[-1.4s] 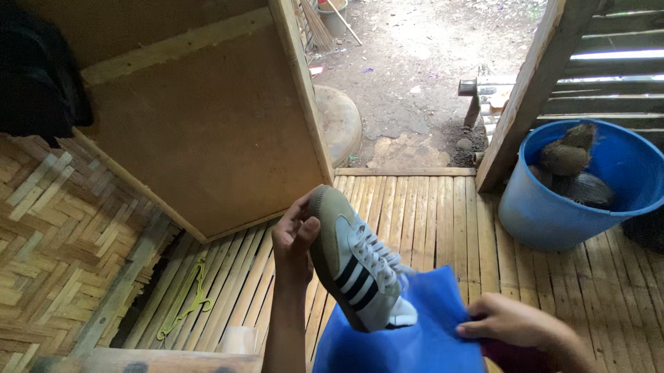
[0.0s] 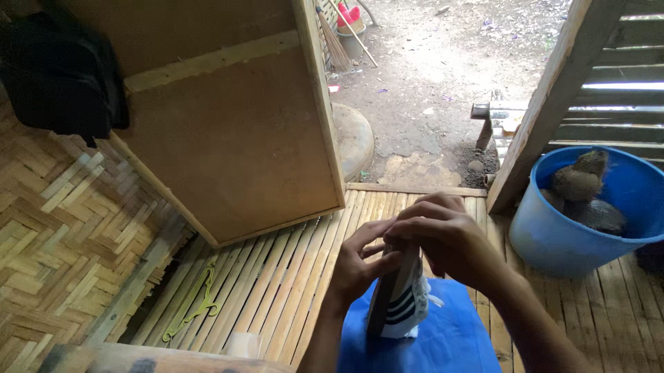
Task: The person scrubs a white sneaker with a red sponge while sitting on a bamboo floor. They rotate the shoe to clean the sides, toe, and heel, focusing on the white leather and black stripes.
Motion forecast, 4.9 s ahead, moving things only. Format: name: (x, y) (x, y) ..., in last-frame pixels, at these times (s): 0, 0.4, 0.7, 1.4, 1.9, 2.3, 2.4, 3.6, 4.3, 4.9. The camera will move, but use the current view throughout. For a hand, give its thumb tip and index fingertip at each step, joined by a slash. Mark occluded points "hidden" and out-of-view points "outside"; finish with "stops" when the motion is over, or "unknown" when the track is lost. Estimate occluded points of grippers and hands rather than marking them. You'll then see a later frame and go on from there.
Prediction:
dark red sponge pad: (434, 263) (427, 257) (422, 245) (427, 257) (427, 265) (425, 278) (425, 259) (421, 273) (418, 258) (415, 244)
left hand: (399, 256)/(394, 219) (396, 258)/(397, 224) (386, 257)/(389, 221) (378, 264)/(388, 229) (378, 268)/(387, 229) (371, 271)/(391, 234) (372, 269)/(391, 233) (363, 258)/(393, 232) (372, 261)/(401, 239) (371, 249)/(398, 230)
right hand: (412, 241)/(398, 231) (408, 238)/(398, 227) (412, 228)/(403, 220) (417, 226)/(406, 224) (417, 245)/(403, 230) (409, 242)/(398, 236) (414, 233)/(403, 228) (412, 251)/(402, 247) (403, 284)/(394, 278) (412, 227)/(402, 221)

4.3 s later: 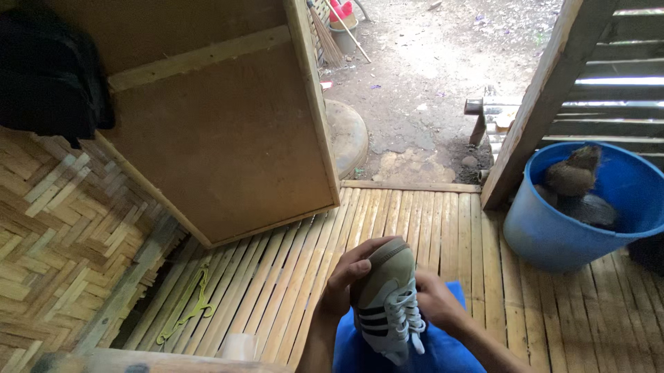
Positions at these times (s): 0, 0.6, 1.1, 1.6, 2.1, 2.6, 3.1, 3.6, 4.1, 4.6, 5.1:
white sneaker with black stripes: (386, 301) (385, 295) (390, 287) (386, 284) (385, 282) (383, 277) (381, 275) (381, 275) (378, 277) (378, 279) (371, 283)
dark red sponge pad: (413, 260) (410, 245) (424, 249) (427, 241) (421, 246) (416, 251) (410, 263) hidden hidden hidden (401, 271)
left hand: (366, 264)/(395, 240) (365, 251)/(392, 231) (378, 244)/(401, 224) (379, 237)/(402, 222) (375, 226)/(398, 214) (368, 219)/(391, 213) (362, 216)/(384, 212) (363, 216)/(384, 219) (359, 215)/(383, 214) (352, 218)/(379, 217) (343, 223)/(371, 217)
right hand: (398, 285)/(389, 279) (407, 229)/(396, 222) (405, 235)/(397, 224) (415, 220)/(407, 212) (407, 245)/(395, 231) (407, 232)/(402, 219) (400, 243)/(393, 228) (399, 255)/(388, 237) (391, 265)/(380, 250) (412, 243)/(400, 233) (398, 246)/(390, 235)

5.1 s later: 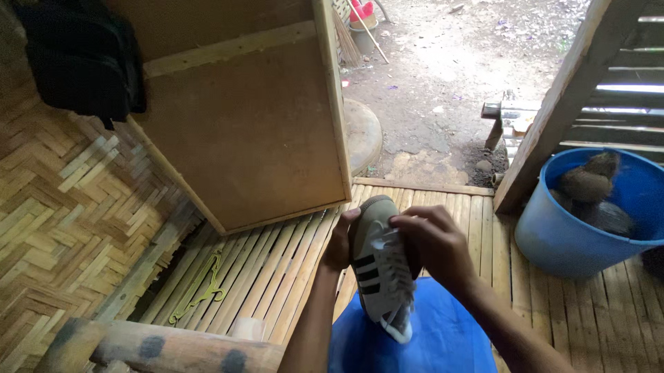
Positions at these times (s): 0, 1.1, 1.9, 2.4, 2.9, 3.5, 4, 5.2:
white sneaker with black stripes: (382, 268) (376, 274) (376, 277) (382, 282) (392, 276) (390, 278) (389, 271) (394, 267)
dark red sponge pad: (412, 255) (414, 274) (419, 286) (419, 277) hidden hidden hidden (445, 261)
left hand: (357, 210)/(385, 206) (341, 212)/(384, 212) (344, 217)/(388, 213) (353, 224)/(395, 224) (380, 218)/(405, 218) (379, 222)/(393, 211) (377, 220)/(386, 207) (362, 214)/(390, 204)
right hand: (410, 232)/(403, 220) (405, 246)/(401, 239) (419, 259)/(411, 249) (421, 240)/(414, 232) (411, 231)/(409, 215) (404, 249)/(394, 227) (397, 259)/(385, 246) (399, 264)/(385, 250)

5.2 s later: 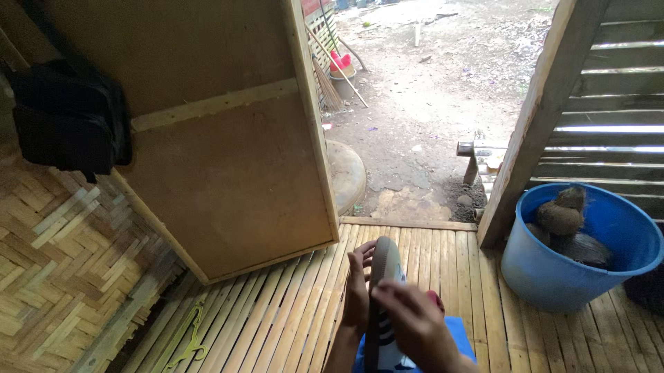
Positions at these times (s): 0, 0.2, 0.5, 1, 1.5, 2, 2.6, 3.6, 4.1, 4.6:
white sneaker with black stripes: (385, 309) (386, 309) (390, 316) (381, 311) (379, 313) (379, 315) (383, 303) (385, 296) (389, 295) (394, 299)
dark red sponge pad: (434, 301) (431, 307) (425, 315) (415, 329) (404, 345) (400, 357) (391, 360) (384, 354) (396, 345) (380, 369)
left hand: (351, 256)/(378, 245) (363, 259)/(379, 247) (377, 263)/(379, 250) (372, 261)/(371, 246) (370, 260)/(371, 245) (372, 261)/(372, 245) (373, 261)/(372, 245) (368, 247)/(369, 237) (376, 245)/(373, 236) (381, 244)/(377, 236)
right hand: (389, 306)/(376, 293) (392, 312)/(379, 297) (397, 277)/(388, 262) (393, 315)/(379, 298) (396, 315)/(386, 296) (384, 304)/(380, 293) (388, 319)/(382, 305) (389, 313)/(389, 300) (398, 309)/(399, 298) (383, 342)/(378, 329)

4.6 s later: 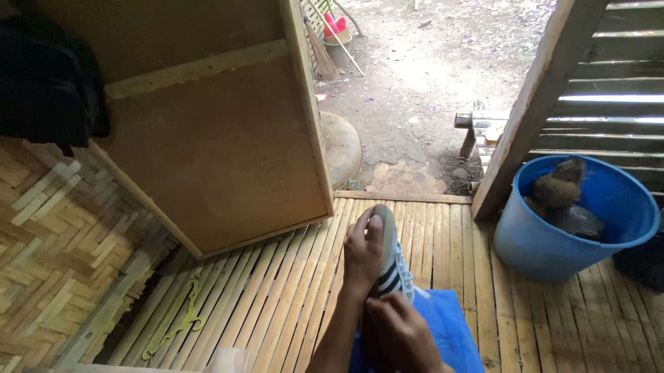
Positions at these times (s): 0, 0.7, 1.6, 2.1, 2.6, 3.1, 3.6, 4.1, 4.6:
white sneaker with black stripes: (388, 271) (376, 269) (370, 273) (374, 281) (374, 279) (379, 285) (378, 280) (382, 283) (386, 286)
dark red sponge pad: (371, 340) (388, 309) (376, 295) (377, 281) (382, 284) (389, 280) (391, 280) (406, 272) (408, 271)
left hand: (375, 217)/(371, 209) (361, 216)/(368, 207) (355, 222)/(366, 212) (359, 226)/(372, 216) (359, 224)/(373, 215) (364, 229)/(378, 219) (363, 228)/(375, 218) (372, 232)/(378, 220) (386, 234)/(386, 221)
right hand: (375, 314)/(371, 302) (389, 269)/(386, 260) (379, 254)/(374, 249) (383, 241)/(384, 235) (386, 246)/(384, 239) (391, 238)/(391, 232) (392, 239)/(393, 235) (401, 230)/(403, 225) (407, 229)/(410, 227)

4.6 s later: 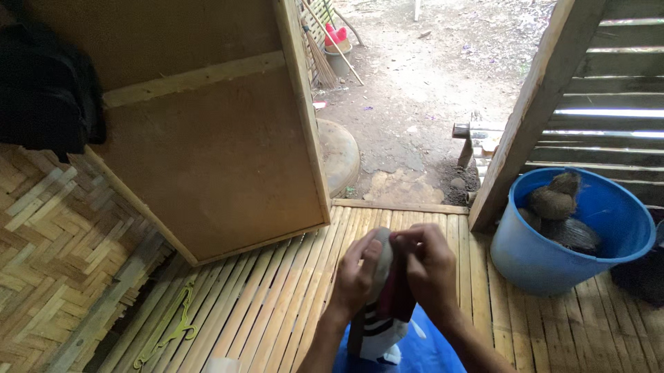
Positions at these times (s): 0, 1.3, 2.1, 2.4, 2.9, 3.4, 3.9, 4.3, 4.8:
dark red sponge pad: (397, 286) (378, 309) (403, 281) (389, 303) (385, 288) (381, 288) (389, 283) (383, 309) (379, 306)
left hand: (376, 248)/(377, 233) (363, 240)/(373, 230) (383, 246)/(390, 234) (374, 240)/(383, 230) (363, 239)/(378, 230) (367, 240)/(374, 229) (371, 241)/(379, 230) (365, 234)/(378, 227) (352, 239)/(372, 236)
right hand: (398, 243)/(400, 241) (386, 261)/(389, 257) (407, 230)/(411, 229) (398, 255)/(402, 252) (391, 240)/(395, 238) (392, 245)/(394, 243) (392, 238)/(394, 235) (392, 260)/(397, 258) (386, 254)/(389, 252)

